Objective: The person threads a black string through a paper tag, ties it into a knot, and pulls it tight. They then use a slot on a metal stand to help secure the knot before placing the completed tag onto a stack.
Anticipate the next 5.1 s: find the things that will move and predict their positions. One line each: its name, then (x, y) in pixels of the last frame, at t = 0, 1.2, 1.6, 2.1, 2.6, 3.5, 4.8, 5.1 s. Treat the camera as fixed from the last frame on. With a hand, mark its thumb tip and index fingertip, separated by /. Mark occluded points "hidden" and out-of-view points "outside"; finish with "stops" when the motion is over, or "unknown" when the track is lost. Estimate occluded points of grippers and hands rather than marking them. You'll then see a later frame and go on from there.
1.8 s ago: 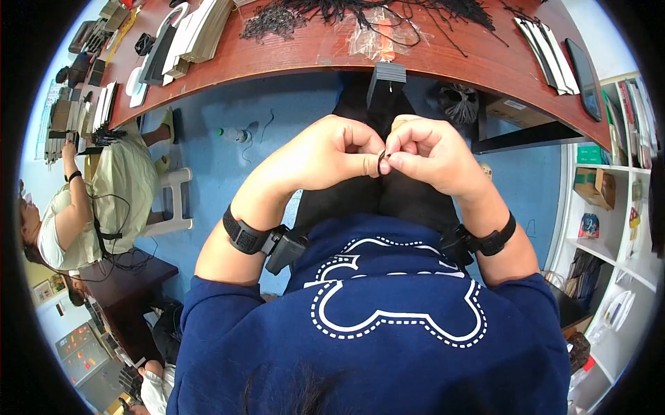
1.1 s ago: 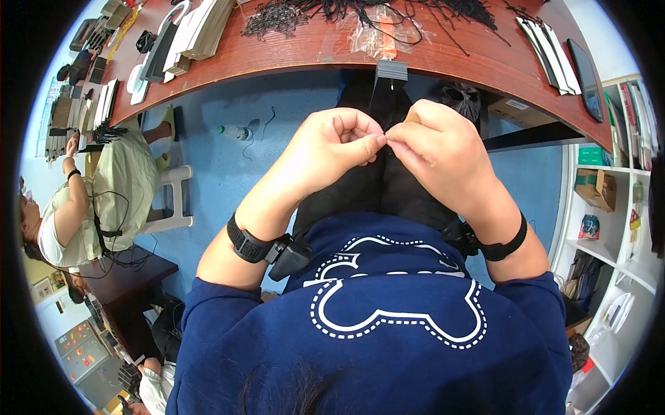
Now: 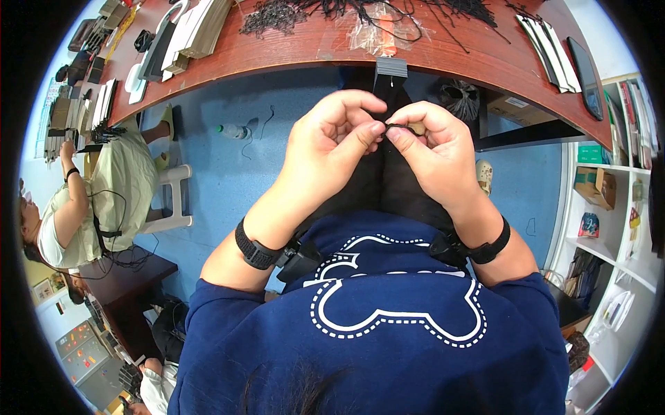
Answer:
black string: (396, 127) (388, 137) (385, 137) (389, 146) (385, 134) (402, 94) (426, 104) (407, 103)
left hand: (380, 125)/(382, 117) (382, 133)/(383, 125) (378, 129)/(380, 124) (377, 129)/(386, 128) (375, 141)/(377, 126) (366, 113)/(362, 91) (364, 110)/(360, 107) (379, 111)/(376, 105)
right hand: (390, 130)/(390, 126) (392, 132)/(390, 136) (396, 135)/(393, 139) (390, 144)/(388, 140) (386, 135)/(380, 134) (404, 103)/(406, 90) (431, 118)/(428, 113) (415, 113)/(410, 111)

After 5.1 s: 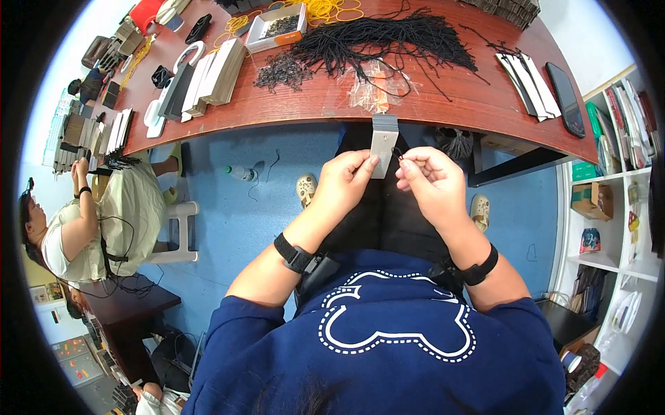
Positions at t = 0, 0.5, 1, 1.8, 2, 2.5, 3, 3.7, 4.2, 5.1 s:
black string: (398, 155) (392, 145) (390, 148) (391, 152) (393, 155) (393, 165) (396, 198) hidden hidden hidden
gray paper tag: (382, 153) (378, 151) (384, 151) (388, 169) (389, 168) (392, 179) (416, 184) (449, 192) (524, 78) (516, 86)
gray paper tag: hidden hidden hidden hidden hidden hidden hidden hidden (216, 63) (383, 148)
left hand: (375, 161)/(373, 155) (370, 158)/(367, 135) (372, 160)/(372, 132) (381, 169)/(387, 161) (385, 157)/(384, 151) (380, 158)/(388, 160) (379, 204)/(388, 191) (317, 112)/(320, 115) (216, 67)/(205, 62) (376, 153)/(376, 153)
right hand: (404, 163)/(401, 161) (398, 154)/(399, 141) (396, 159)/(398, 139) (400, 161)/(400, 171) (396, 160)/(398, 172) (396, 178)/(408, 185) (384, 196)/(387, 192) (435, 171)/(441, 158) (501, 90)/(505, 62) (416, 132)/(423, 134)

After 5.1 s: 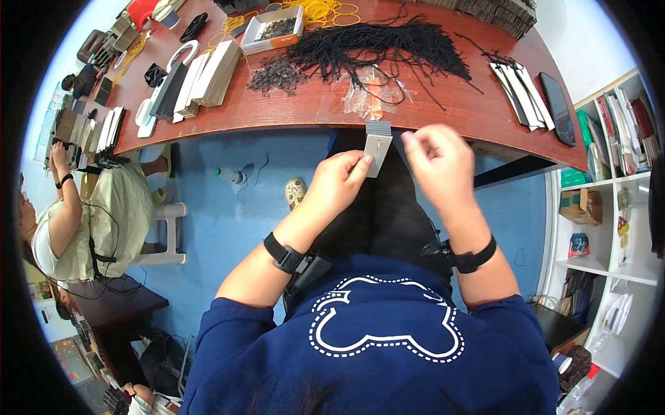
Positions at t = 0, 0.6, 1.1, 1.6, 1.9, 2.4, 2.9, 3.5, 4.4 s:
black string: hidden (430, 118) (417, 130) (410, 169) (388, 173) (379, 169) (384, 172) stops
left hand: (369, 160)/(368, 159) (423, 103)/(441, 115) (298, 74)/(304, 70) (390, 177)/(397, 168) (387, 180)/(394, 171) (378, 172)/(382, 169) (372, 172)/(374, 164) (372, 180)/(378, 169) (257, 80)/(257, 76)
right hand: (409, 140)/(416, 142) (451, 139)/(450, 135) (521, 195)/(515, 191) (418, 176)/(416, 162) (396, 173)/(408, 157) (386, 172)/(382, 169) (382, 179)/(386, 174) (387, 180)/(388, 178) (393, 178)/(395, 179)

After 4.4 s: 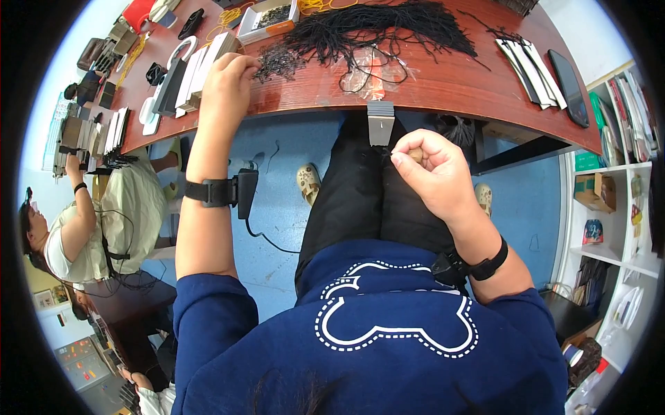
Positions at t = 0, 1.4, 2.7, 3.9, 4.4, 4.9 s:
black string: (386, 156) (399, 146) (378, 141) (372, 186) (373, 174) (375, 169)
small black safety pin: (257, 73) (395, 146) hidden hidden hidden (365, 153)
left hand: (253, 68)/(252, 64) (387, 154)/(368, 161) (384, 153)/(387, 133) (379, 193)/(377, 196) (368, 181)/(367, 180) (365, 164)/(362, 166)
right hand: (395, 159)/(398, 160) (405, 147)/(412, 150) (395, 152)/(390, 151) (386, 191)/(382, 184) (382, 176)/(384, 171) (391, 177)/(397, 173)

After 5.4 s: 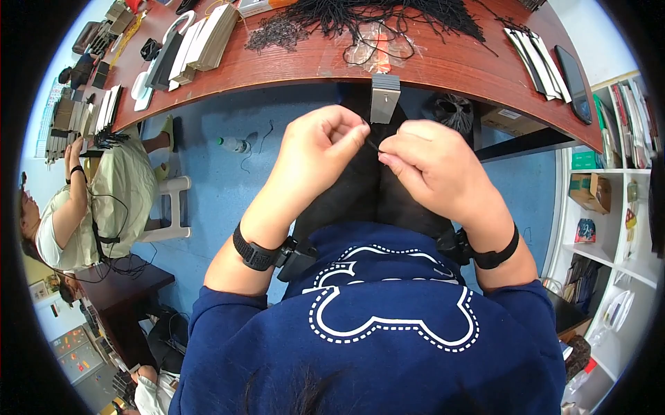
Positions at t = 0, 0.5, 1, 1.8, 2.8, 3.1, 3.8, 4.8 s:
black string: (373, 145) (371, 156) (373, 147) (380, 146) (382, 143) (386, 144) (393, 142) (377, 158)
left hand: (364, 133)/(358, 134) (379, 166)/(374, 166) (366, 152)/(364, 153) (371, 158)/(367, 156) (369, 143)/(371, 140) (373, 147)/(371, 142) (372, 145)/(375, 137) (366, 142)/(366, 144)
right hand: (389, 161)/(396, 157) (385, 159)/(381, 150) (384, 152)/(386, 149) (385, 157)/(383, 143) (381, 149)/(385, 145) (381, 152)/(384, 149) stops

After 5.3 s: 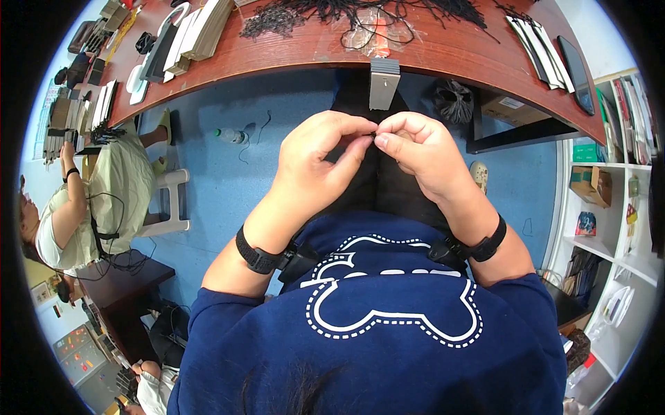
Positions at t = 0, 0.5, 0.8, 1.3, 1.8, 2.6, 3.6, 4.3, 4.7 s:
black string: (375, 134) (371, 135) (374, 131) (375, 136) (368, 142) (366, 129) (367, 129) (365, 130) (362, 131)
left hand: (365, 145)/(374, 124) (364, 133)/(351, 118) (363, 130)/(346, 118) (366, 131)/(348, 124) (354, 130)/(343, 133) (359, 127)/(347, 119) (356, 119)/(359, 118) (351, 135)/(353, 128) (346, 135)/(343, 133)
right hand: (381, 139)/(377, 136) (379, 142)/(380, 137) (377, 141)/(377, 128) (373, 145)/(369, 136) (370, 151)/(368, 148) (368, 138)/(369, 132) (375, 127)/(372, 132) (375, 127)/(372, 132) (376, 140)/(378, 137)

